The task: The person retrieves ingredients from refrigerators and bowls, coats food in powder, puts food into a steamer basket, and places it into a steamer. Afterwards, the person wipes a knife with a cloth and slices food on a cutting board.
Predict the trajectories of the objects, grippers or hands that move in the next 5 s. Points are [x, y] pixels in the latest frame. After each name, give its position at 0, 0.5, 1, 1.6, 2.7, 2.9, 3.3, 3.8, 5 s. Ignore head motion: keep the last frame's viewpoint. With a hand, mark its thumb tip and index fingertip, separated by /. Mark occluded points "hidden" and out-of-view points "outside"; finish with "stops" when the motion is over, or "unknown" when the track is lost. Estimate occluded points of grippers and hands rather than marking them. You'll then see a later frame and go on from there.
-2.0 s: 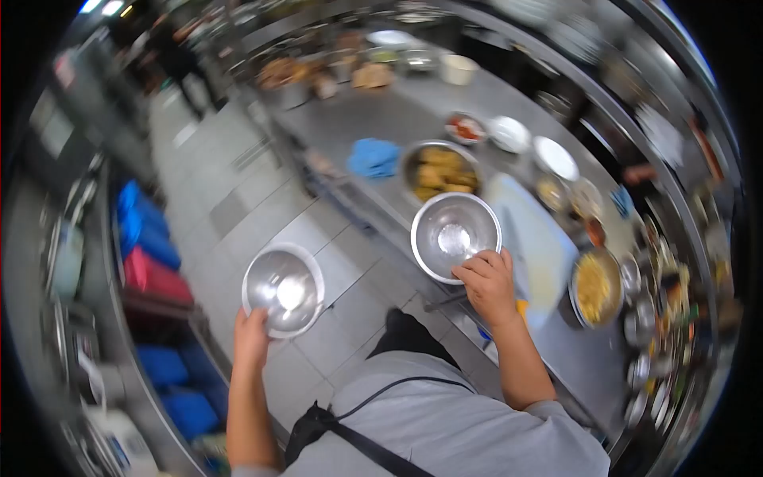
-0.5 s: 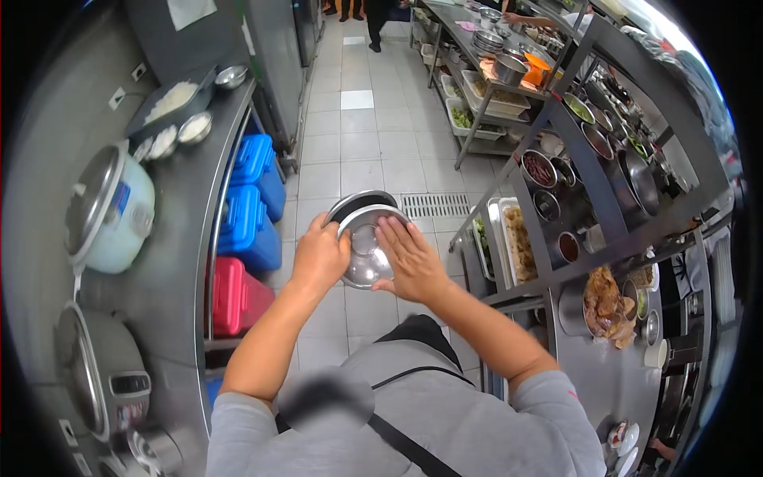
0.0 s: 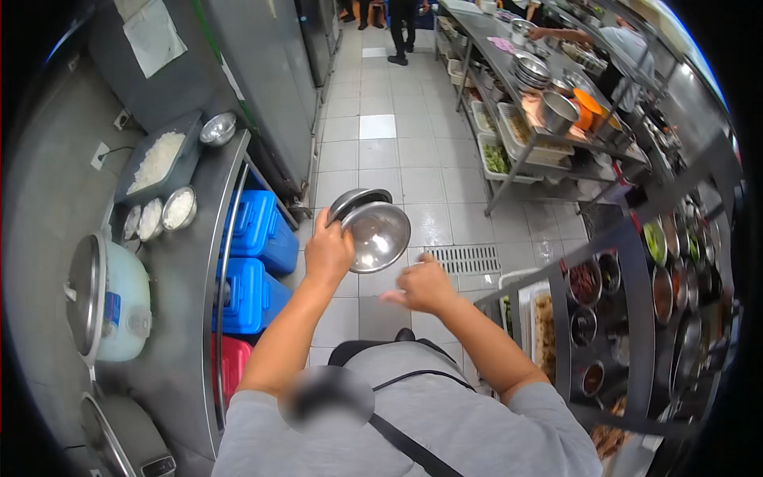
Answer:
small steel bowl: [376, 237] [380, 141] [409, 102] [399, 70] [390, 39] [389, 41] [373, 46] stops
small steel bowl: [356, 199] [372, 116] hidden hidden hidden hidden hidden hidden hidden
gray refrigerator door: [256, 89] [256, 89] [256, 89] [256, 89] [282, 3] [293, 12] [311, 23] [270, 44] [270, 44]
left hand: [347, 225]/[340, 226] [361, 125]/[353, 126] [363, 67]/[373, 55] [283, 17]/[271, 12] outside outside outside [291, 46]/[287, 48] [261, 122]/[257, 125]
right hand: [382, 301]/[387, 264] [391, 146]/[392, 147] [410, 104]/[408, 109] [404, 70]/[403, 75] [396, 37]/[398, 40] [395, 39]/[398, 41] [379, 43]/[382, 45] [381, 43]/[384, 46] [375, 44]/[377, 47]

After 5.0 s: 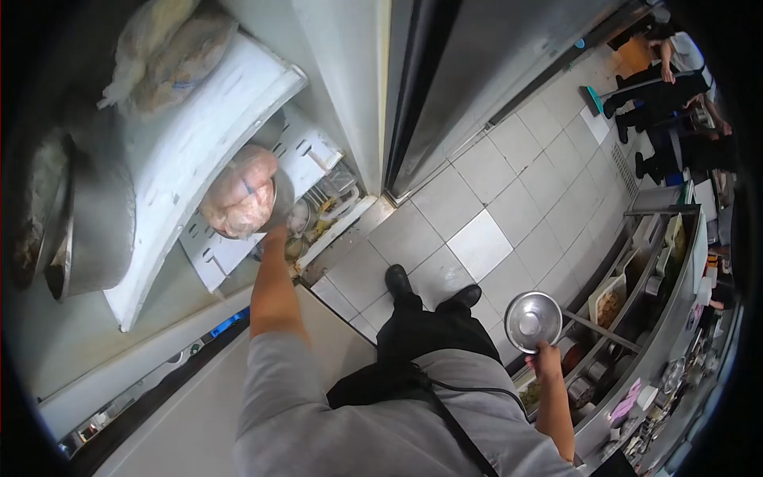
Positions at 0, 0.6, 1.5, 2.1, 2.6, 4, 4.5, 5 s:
small steel bowl: [533, 322] [451, 273] [485, 299] [464, 282] [447, 269] [495, 304] [504, 307] [531, 326]
pale raw seafood pieces: hidden [426, 273] [482, 296] [464, 282] [444, 269] [493, 303] [501, 306] [529, 325]
left hand: [281, 221]/[274, 217] [423, 259]/[419, 252] [288, 216]/[283, 211] [318, 215]/[315, 207] [390, 256]/[391, 250] [263, 228]/[256, 228] [268, 240]/[260, 238] [500, 320]/[502, 309]
right hand: [539, 339]/[533, 344] [472, 282]/[476, 286] [500, 312]/[499, 310] [482, 293]/[482, 293] [466, 281]/[468, 280] [508, 320]/[506, 318] [517, 323]/[514, 326] [542, 339]/[533, 340]

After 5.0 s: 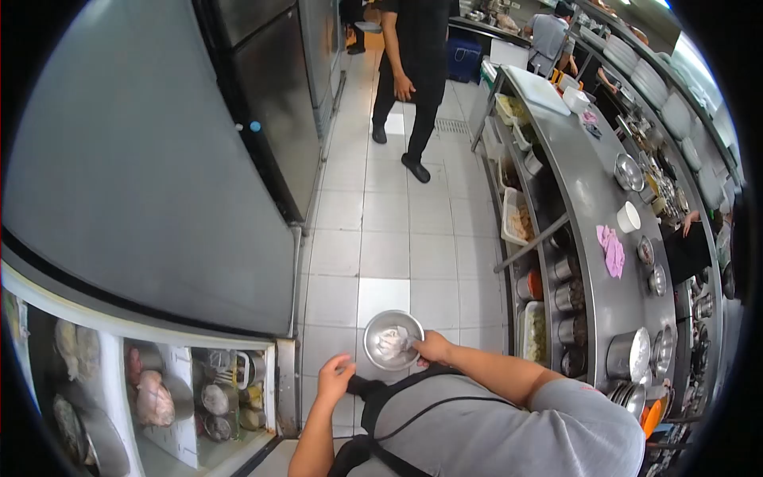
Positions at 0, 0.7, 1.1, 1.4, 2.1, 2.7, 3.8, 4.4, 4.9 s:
small steel bowl: [393, 340] [518, 295] [525, 286] [546, 310] [578, 417] [609, 392] [562, 430] [557, 435] [555, 436]
pale raw seafood pieces: [391, 341] [517, 297] [523, 287] [543, 309] [578, 415] [607, 396] [632, 364] stops
left hand: [352, 362]/[348, 354] [396, 389]/[384, 391] [393, 347]/[378, 347] [372, 320]/[358, 310] [620, 397]/[621, 399] [607, 392]/[609, 398] [632, 364]/[633, 372] stops
right hand: [412, 339]/[413, 345] [529, 301]/[524, 307] [536, 294]/[530, 301] [549, 325]/[542, 329] [572, 431]/[567, 428] [605, 406]/[599, 403] [557, 438]/[551, 437] [551, 442]/[545, 440] [549, 444]/[543, 442]

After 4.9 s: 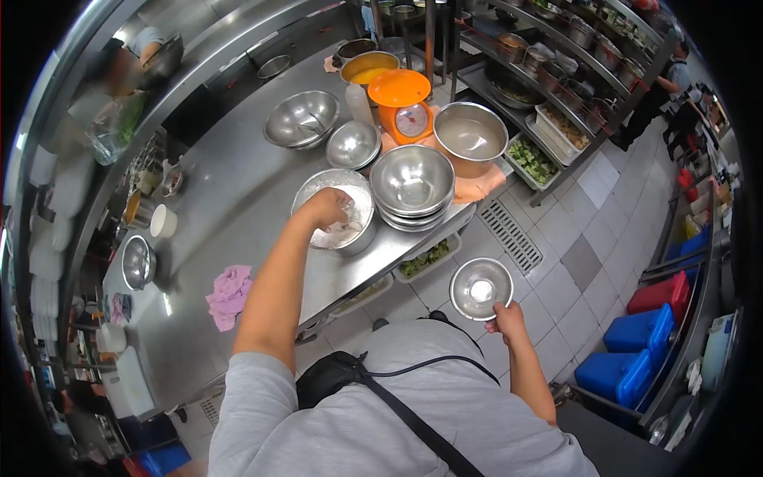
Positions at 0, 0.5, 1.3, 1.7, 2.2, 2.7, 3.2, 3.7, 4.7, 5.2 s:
small steel bowl: [482, 290] [479, 280] [403, 287] [372, 318] [301, 394] [273, 425] [309, 378] hidden hidden hidden
small steel bowl: hidden hidden hidden hidden hidden [254, 402] [280, 374] [322, 355] stops
pale raw seafood pieces: [342, 223] [351, 221] [389, 267] [373, 315] [298, 394] [270, 424] [309, 380] hidden hidden hidden
left hand: [345, 218]/[351, 204] [347, 231]/[353, 209] [376, 267]/[383, 245] [361, 317]/[357, 299] [261, 393]/[254, 385] [249, 411]/[254, 408] [269, 380]/[269, 378] [280, 360]/[275, 361] [264, 364]/[264, 358] [277, 351]/[273, 343]
right hand: [497, 303]/[494, 301] [496, 291]/[492, 290] [429, 285]/[425, 288] [389, 317]/[387, 319] [315, 398]/[319, 395] [277, 419]/[278, 415] [305, 371]/[307, 369] [327, 353]/[327, 354] stops

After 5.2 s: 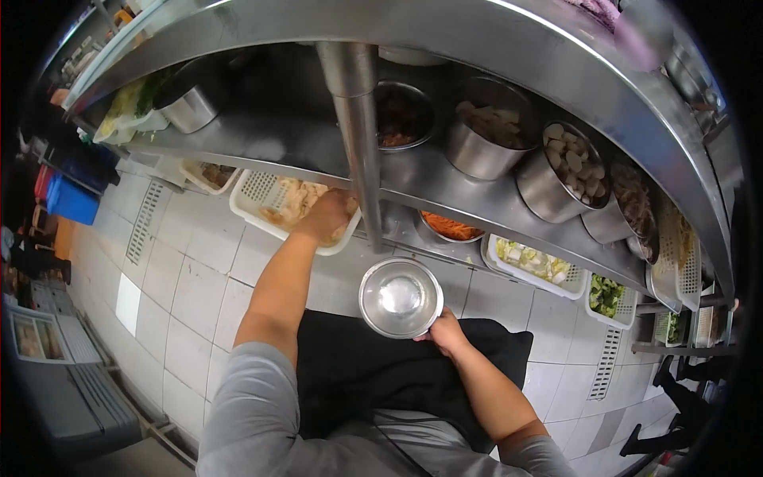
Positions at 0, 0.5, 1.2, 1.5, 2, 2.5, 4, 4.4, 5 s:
small steel bowl: [401, 298] [405, 286] [405, 281] [406, 281] [402, 278] [407, 275] [406, 290] [403, 279] [402, 279]
handful of tan food slices: hidden [287, 206] [402, 284] [401, 279] [407, 291] [416, 281] hidden hidden hidden
handful of tan food slices: hidden hidden hidden hidden hidden hidden hidden [323, 242] [401, 277]
left hand: [348, 211]/[352, 193] [301, 206]/[297, 192] [389, 255]/[388, 234] [393, 278]/[394, 254] [407, 294]/[410, 276] [416, 301]/[418, 283] [302, 203]/[293, 196] [321, 231]/[327, 231] [375, 254]/[368, 250]
right hand: [423, 307]/[416, 304] [426, 297]/[417, 297] [427, 292]/[419, 291] [426, 292]/[417, 292] [425, 291]/[416, 289] [427, 290]/[420, 286] [426, 300]/[419, 297] [424, 292]/[417, 291] [425, 291]/[417, 289]

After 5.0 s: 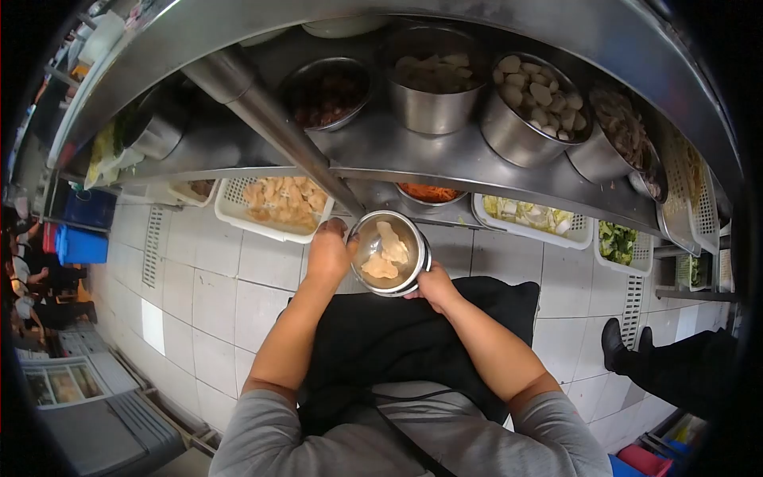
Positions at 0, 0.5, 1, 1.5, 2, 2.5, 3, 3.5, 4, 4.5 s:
small steel bowl: hidden hidden [414, 279] [411, 286] [451, 249] [428, 267] [405, 266] [408, 258] [439, 239] [440, 242]
small steel bowl: [386, 253] [385, 245] [358, 229] [339, 254] [315, 273] [376, 254] [389, 246] [388, 226] [396, 251] [395, 253]
small steel bowl: hidden hidden [415, 241] [397, 241] [411, 238] [422, 242] [379, 210] [379, 198] hidden hidden
handful of tan food slices: [385, 252] [381, 248] [358, 233] [343, 257] [323, 279] [378, 254] [391, 253] [400, 261] hidden hidden
left hand: [351, 233]/[343, 230] [351, 247]/[344, 252] [323, 231]/[328, 234] [319, 257]/[324, 258] [297, 253]/[296, 250] [349, 246]/[343, 243] [364, 239]/[359, 236] [355, 233]/[359, 221] [370, 232]/[364, 230] [494, 102]/[472, 68]
right hand: [412, 262]/[404, 261] [415, 255]/[407, 255] [425, 249]/[419, 251] [422, 254]/[415, 254] [434, 251]/[430, 248] [423, 261]/[419, 256] [418, 262]/[414, 252] [424, 264]/[419, 255] [425, 254]/[420, 249] [421, 255]/[417, 249]

